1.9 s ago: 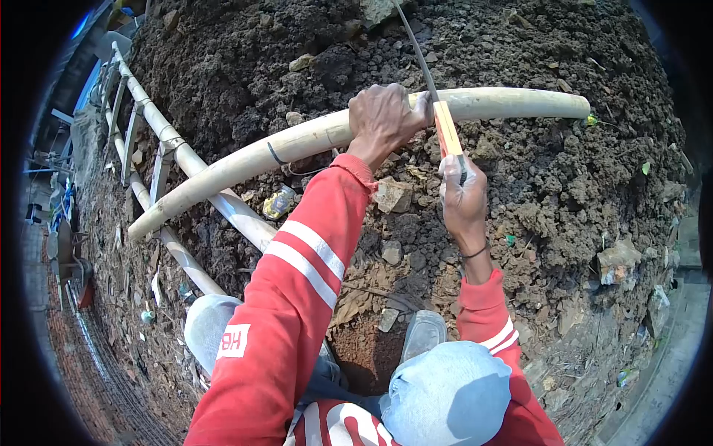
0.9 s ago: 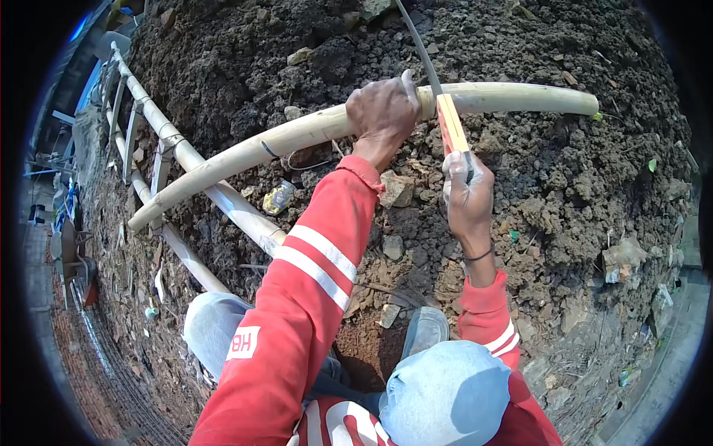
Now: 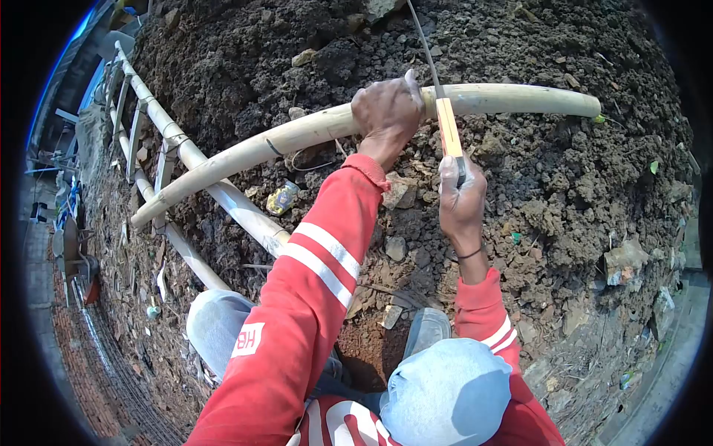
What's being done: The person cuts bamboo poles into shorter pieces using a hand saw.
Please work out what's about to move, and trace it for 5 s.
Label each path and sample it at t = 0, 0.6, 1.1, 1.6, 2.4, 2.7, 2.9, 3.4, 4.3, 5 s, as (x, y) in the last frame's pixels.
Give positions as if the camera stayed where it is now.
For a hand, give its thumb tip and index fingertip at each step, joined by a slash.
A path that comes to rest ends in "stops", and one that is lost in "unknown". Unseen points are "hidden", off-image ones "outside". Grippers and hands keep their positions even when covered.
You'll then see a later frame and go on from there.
hand saw with orange handle: (441, 96) (456, 154) (460, 176) (464, 191) (439, 94) (463, 203) (439, 93) (443, 109) (439, 102) (461, 218)
right hand: (451, 163)/(444, 174) (467, 223)/(456, 225) (466, 242)/(457, 245) (468, 250)/(458, 252) (446, 160)/(444, 168) (467, 266)/(454, 258) (448, 163)/(443, 172) (452, 178)/(444, 189) (447, 171)/(445, 179) (457, 293)/(452, 286)

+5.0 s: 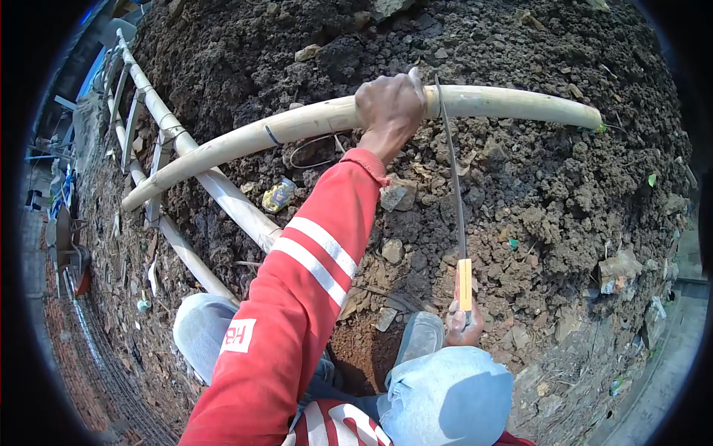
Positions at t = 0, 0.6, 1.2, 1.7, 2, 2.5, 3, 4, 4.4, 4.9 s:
hand saw with orange handle: (461, 223) (511, 254) (499, 256) stops
long split bamboo pole: (321, 118) (317, 114) (295, 171) (279, 181) (284, 174) (284, 196) (323, 209) (259, 71) (208, 115) (256, 85)
short split bamboo piece: hidden hidden (548, 183) (610, 159) (628, 254) (589, 280) stops
thin bamboo strip: hidden hidden hidden (513, 188) (527, 202) (542, 195) (553, 209) (470, 299) (416, 264) (457, 321)
left hand: (413, 62)/(398, 86) (422, 63)/(398, 83) (445, 136)/(425, 158) (444, 163)/(430, 178) (450, 183)/(427, 166) (401, 195)/(419, 162) (421, 172)/(408, 193) outside unknown
right hand: (455, 298)/(449, 290) (473, 317)/(491, 307) (597, 194)/(588, 174) (651, 149)/(643, 129) (648, 233)/(645, 226) (491, 206)/(492, 177) (480, 210)/(488, 200) (570, 348)/(573, 346) (546, 347)/(545, 350) unknown

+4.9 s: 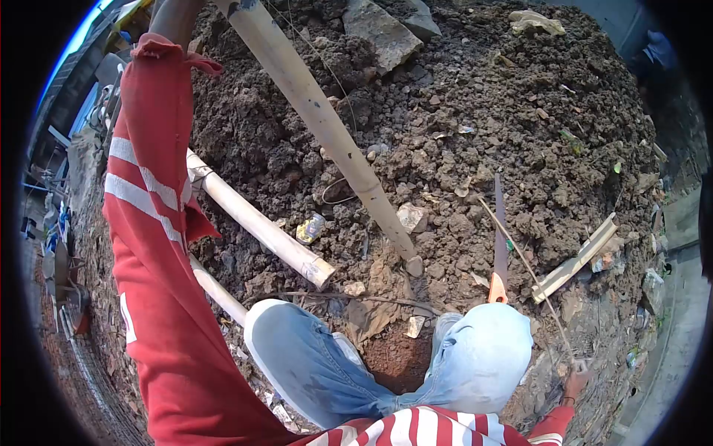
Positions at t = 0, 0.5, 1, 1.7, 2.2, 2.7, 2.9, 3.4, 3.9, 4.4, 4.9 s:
hand saw with orange handle: (500, 251) (500, 251) (500, 251) (500, 251) (500, 251) (501, 253) (501, 256) (500, 260) (522, 292) (544, 250) (537, 243)
long split bamboo pole: (305, 130) (354, 108) (440, 147) (474, 163) (520, 182) stops
short split bamboo piece: (577, 261) (577, 261) (577, 261) (580, 261) (528, 220) (435, 186) (432, 190) (431, 196) (437, 187) stops
thin bamboo strip: (478, 321) (519, 360) (551, 390) stops

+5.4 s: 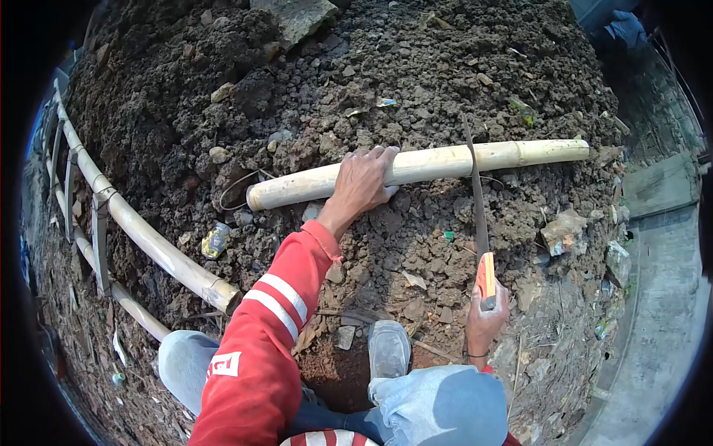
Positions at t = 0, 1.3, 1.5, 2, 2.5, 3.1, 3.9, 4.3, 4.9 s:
hand saw with orange handle: (481, 229) (474, 218) (481, 242) (521, 232) (571, 250) (470, 222) (455, 231) (452, 215) (450, 206)
long split bamboo pole: (457, 163) (457, 163) (457, 163) (457, 163) (409, 167) (396, 179) (418, 177) (414, 180) (398, 182)
short split bamboo piece: (359, 175) (355, 177) (355, 178) (436, 291) (434, 313) stops
left hand: (392, 184)/(395, 148) (403, 183)/(401, 151) (404, 187)/(408, 147) (473, 307)/(477, 267) (448, 180)/(445, 135) (423, 186)/(416, 152) (441, 172)/(421, 164) (441, 174)/(420, 170) (437, 198)/(423, 167)
right hand: (481, 285)/(492, 276) (480, 270)/(486, 256) (489, 301)/(495, 287) (548, 288)/(549, 276) (565, 329)/(566, 315) (465, 289)/(467, 292) (463, 293)/(464, 269) (455, 275)/(458, 254) (453, 270)/(459, 248)

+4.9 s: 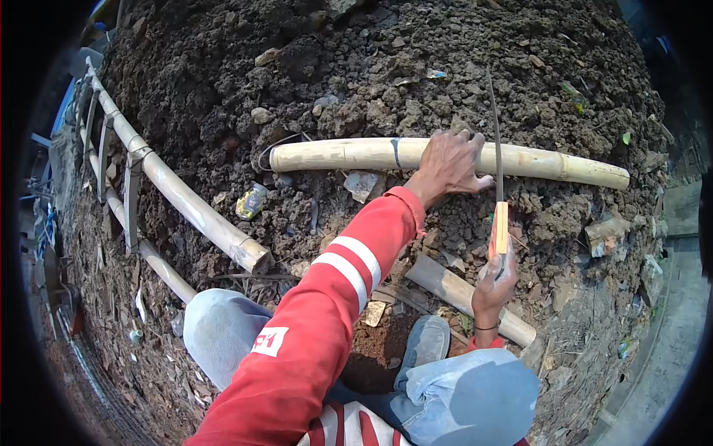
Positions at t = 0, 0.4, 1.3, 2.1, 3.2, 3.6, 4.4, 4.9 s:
hand saw with orange handle: (499, 184) (500, 147) (497, 245) (499, 185) (497, 240) (497, 195) (498, 229) (498, 247)
long split bamboo pole: (446, 155) (456, 155) (465, 158) (465, 160) (459, 159) (457, 157) (447, 159) (449, 158)
left hand: (485, 175)/(473, 141) (469, 165)/(469, 145) (465, 164)/(469, 144) (468, 171)/(467, 149) (466, 170)/(464, 154) stops
right hand: (497, 252)/(504, 230) (503, 211)/(508, 195) (494, 303)/(500, 283) (500, 240)/(504, 224) (489, 297)/(500, 275) (493, 259)/(503, 239) (489, 288)/(501, 271) (491, 310)/(501, 286)

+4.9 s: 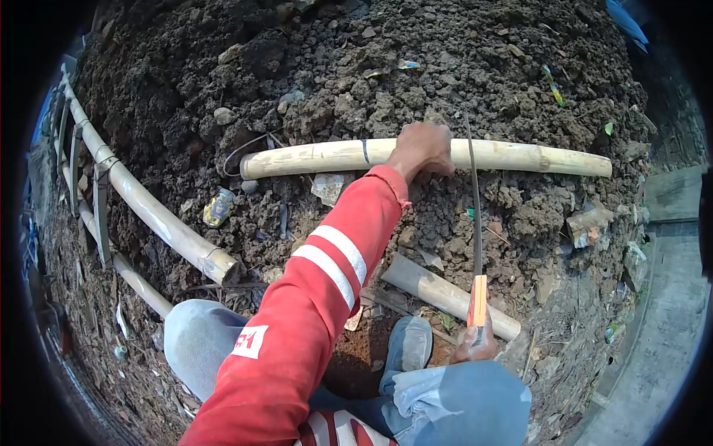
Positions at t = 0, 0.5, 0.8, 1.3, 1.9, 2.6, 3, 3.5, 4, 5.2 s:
hand saw with orange handle: (478, 245) (478, 247) (474, 169) (478, 202) (472, 167) (477, 249) (475, 201) (474, 188) (474, 176) (472, 179)
right hand: (474, 312)/(483, 285) (473, 290)/(483, 266) (477, 231)/(489, 207) (479, 269)/(491, 245) (473, 233)/(483, 212) (472, 312)/(483, 288) (474, 268)/(485, 245) (470, 257)/(483, 235) (473, 244)/(481, 224) (474, 242)/(483, 221)

